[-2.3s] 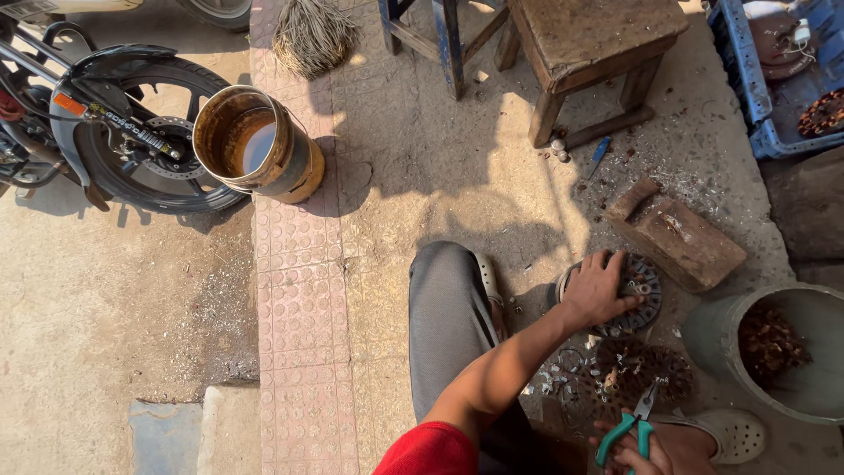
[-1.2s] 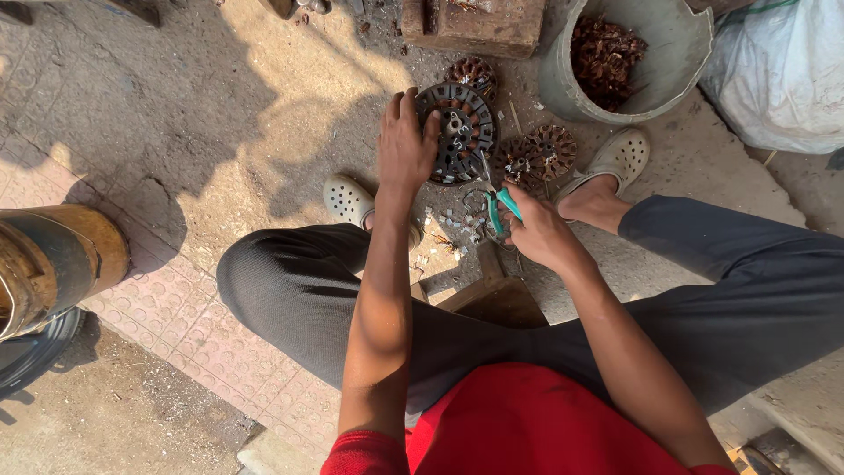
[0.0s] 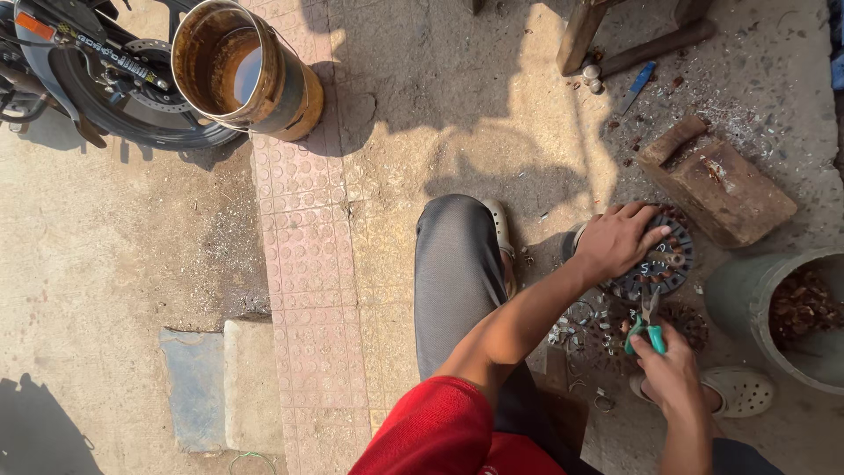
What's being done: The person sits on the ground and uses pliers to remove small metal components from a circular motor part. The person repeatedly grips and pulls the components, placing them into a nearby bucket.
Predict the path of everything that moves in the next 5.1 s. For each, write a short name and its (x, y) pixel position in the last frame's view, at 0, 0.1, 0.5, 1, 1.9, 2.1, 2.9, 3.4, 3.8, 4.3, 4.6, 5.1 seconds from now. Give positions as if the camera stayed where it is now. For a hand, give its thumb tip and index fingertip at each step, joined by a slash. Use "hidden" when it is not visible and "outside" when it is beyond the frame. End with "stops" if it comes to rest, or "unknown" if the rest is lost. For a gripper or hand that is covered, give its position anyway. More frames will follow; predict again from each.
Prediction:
teal-handled pliers: (646, 323) (652, 327) (682, 337) (669, 393) (783, 369) (816, 371) outside (802, 392) (772, 461) outside outside outside
round slotted motor stator: (651, 255) (659, 261) (694, 266) (684, 329) (829, 316) outside outside (833, 331) (769, 381) (734, 420) outside outside
small copper coil piece: hidden hidden hidden hidden hidden hidden hidden hidden (795, 422) outside hidden hidden
left hand: (667, 232)/(657, 207) (675, 236)/(659, 217) (710, 239)/(694, 222) (702, 299)/(684, 280) outside/(827, 262) outside/(841, 249) outside outside/(827, 270) (788, 351)/(768, 325) (760, 391)/(742, 364) (767, 468)/(750, 424) outside
right hand: (634, 332)/(637, 323) (645, 342)/(637, 334) (669, 342)/(661, 351) (668, 404)/(641, 398) (760, 374)/(780, 386) (791, 381)/(782, 390) (793, 397)/outside (771, 437)/(795, 413) outside/(732, 472) outside outside outside

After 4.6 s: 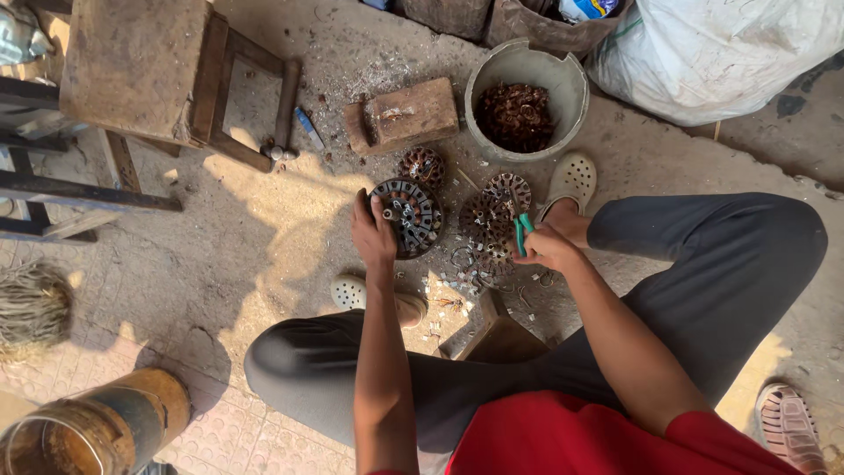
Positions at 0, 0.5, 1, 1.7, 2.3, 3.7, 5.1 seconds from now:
teal-handled pliers: (520, 220) (515, 255) (523, 259) (540, 255) (532, 235) (528, 235) (549, 253)
round slotted motor stator: (402, 218) (445, 235) (457, 245) (483, 242) (463, 218) (473, 212) (505, 211)
left hand: (372, 190)/(360, 183) (424, 219)/(403, 212) (439, 230)/(417, 222) (468, 223)/(439, 211) (456, 200)/(428, 189) (460, 192)/(433, 185) (494, 193)/(466, 187)
right hand: (514, 242)/(509, 226) (536, 276)/(511, 243) (536, 264)/(522, 250) (566, 259)/(560, 251) (549, 256)/(527, 248) (536, 247)/(550, 244) (571, 279)/(561, 261)

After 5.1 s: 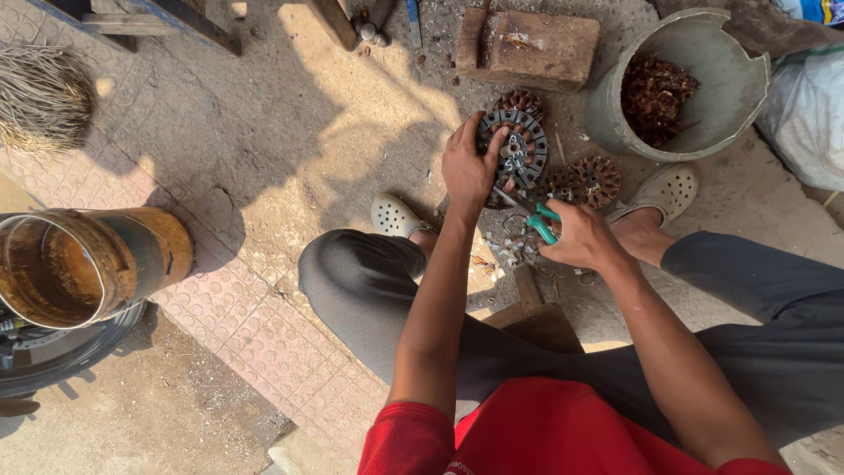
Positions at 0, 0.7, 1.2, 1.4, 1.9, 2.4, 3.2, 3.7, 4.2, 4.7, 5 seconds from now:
teal-handled pliers: (533, 215) (659, 152) (610, 175) (615, 173) (585, 179) (573, 188) (595, 143) (599, 130) (624, 112) (625, 111) (627, 129)
round slotted motor stator: (508, 154) (511, 144) (515, 134) (529, 109) (520, 129) (537, 128) (551, 97) (559, 81) (579, 66) (581, 62) (582, 78)
small copper coil piece: (508, 186) (700, 82) hidden hidden hidden hidden hidden hidden hidden hidden hidden
left hand: (504, 129)/(479, 113) (506, 111)/(478, 91) (529, 117)/(516, 111) (526, 105)/(523, 94) (533, 130)/(527, 118) (528, 128)/(543, 105) (551, 84)/(522, 50) (553, 57)/(534, 43) (583, 17)/(559, 38) (590, 19)/(558, 18) (590, 38)/(562, 43)
right hand: (541, 248)/(540, 229) (632, 191)/(632, 168) (599, 215)/(590, 186) (609, 217)/(596, 179) (582, 221)/(568, 199) (579, 221)/(571, 206) (597, 164)/(598, 167) (600, 136)/(598, 139) (622, 124)/(630, 129) (626, 119)/(636, 118) (624, 134)/(614, 152)

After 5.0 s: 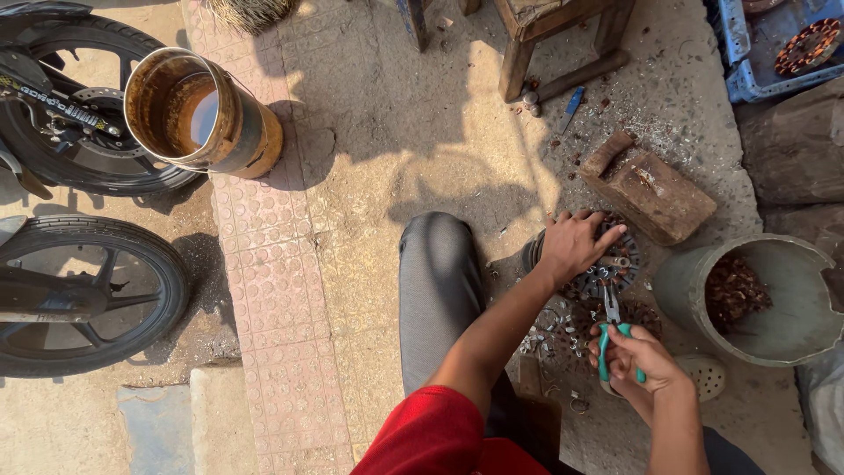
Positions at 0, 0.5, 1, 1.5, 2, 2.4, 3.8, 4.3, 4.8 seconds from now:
teal-handled pliers: (613, 322) (609, 329) (593, 334) (600, 347) (615, 357) (601, 366) (620, 419) (580, 393) (662, 453)
round slotted motor stator: (600, 256) (596, 269) (583, 276) (578, 289) (584, 303) (582, 310) (578, 324) (576, 323) (581, 316)
left hand: (623, 231)/(602, 218) (620, 239)/(597, 228) (604, 242)/(588, 232) (601, 255)/(582, 244) (604, 266)/(588, 255) (604, 276)/(585, 254) (599, 290)/(581, 275) (595, 291)/(579, 276) (601, 284)/(581, 269)
right hand: (608, 325)/(592, 333) (584, 339)/(611, 352) (578, 352)/(578, 356) (586, 342)/(626, 331) (626, 372)/(649, 341) (610, 410)/(625, 378) (599, 447)/(597, 413) (564, 415)/(564, 392) (638, 469)/(639, 436)

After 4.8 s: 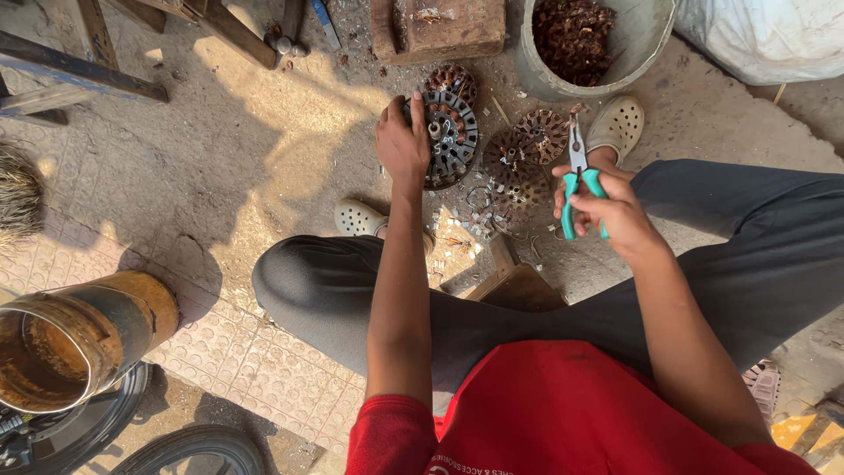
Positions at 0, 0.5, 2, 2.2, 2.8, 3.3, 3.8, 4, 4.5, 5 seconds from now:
teal-handled pliers: (579, 169) (560, 182) (521, 123) (512, 115) (530, 88) (555, 95) (546, 106) (549, 102) (542, 104) (502, 165)
round slotted motor stator: (437, 135) (438, 134) (429, 114) (429, 114) (429, 114) (429, 114) (429, 114) (429, 114) (429, 114) (419, 119)
left hand: (415, 93)/(401, 99) (413, 109)/(419, 93) (479, 217)/(451, 223) (449, 246)/(430, 262) unknown
right hand: (573, 200)/(556, 175) (557, 199)/(551, 190) (527, 147)/(512, 137) (518, 144)/(504, 137) (540, 116)/(528, 107) (559, 126)/(546, 116) (548, 137)/(535, 127) (553, 136)/(540, 124) (545, 138)/(528, 127) (507, 189)/(512, 182)

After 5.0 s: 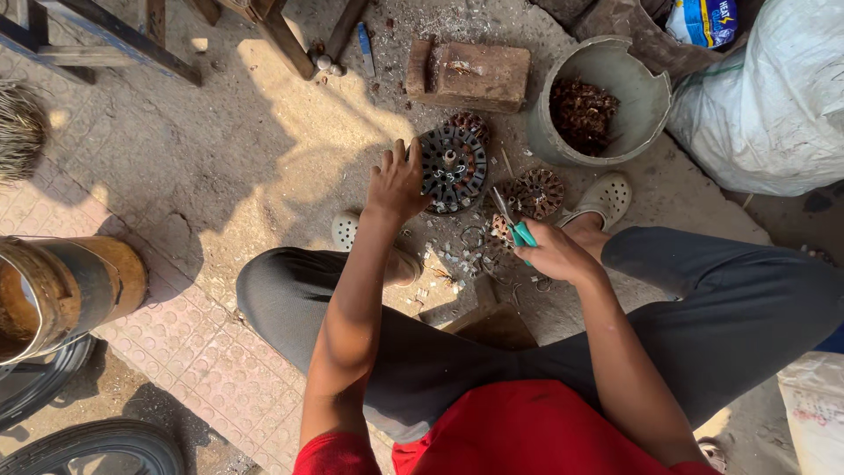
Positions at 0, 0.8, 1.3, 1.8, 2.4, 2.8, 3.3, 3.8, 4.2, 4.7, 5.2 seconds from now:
teal-handled pliers: (514, 227) (475, 219) (468, 220) (458, 218) (466, 228) (466, 218) (469, 216) (468, 223) (465, 217) (456, 196) (457, 187)
left hand: (435, 195)/(417, 134) (425, 152)/(423, 115) (440, 124)/(427, 115) (444, 125)/(430, 123) (447, 130)/(429, 131) (449, 128)/(429, 129) (451, 127)/(430, 134) (451, 123)/(430, 131) (451, 122)/(431, 130) (449, 117)/(429, 127) (451, 108)/(429, 116)
right hand: (515, 251)/(520, 245) (477, 232)/(488, 237) (464, 224)/(466, 223) (447, 244)/(455, 232) (460, 234)/(455, 249) (461, 224)/(478, 211) (471, 218)/(462, 241) (459, 240)/(468, 233) (456, 245)/(465, 218) (474, 222)/(439, 218) (465, 220)/(449, 217)

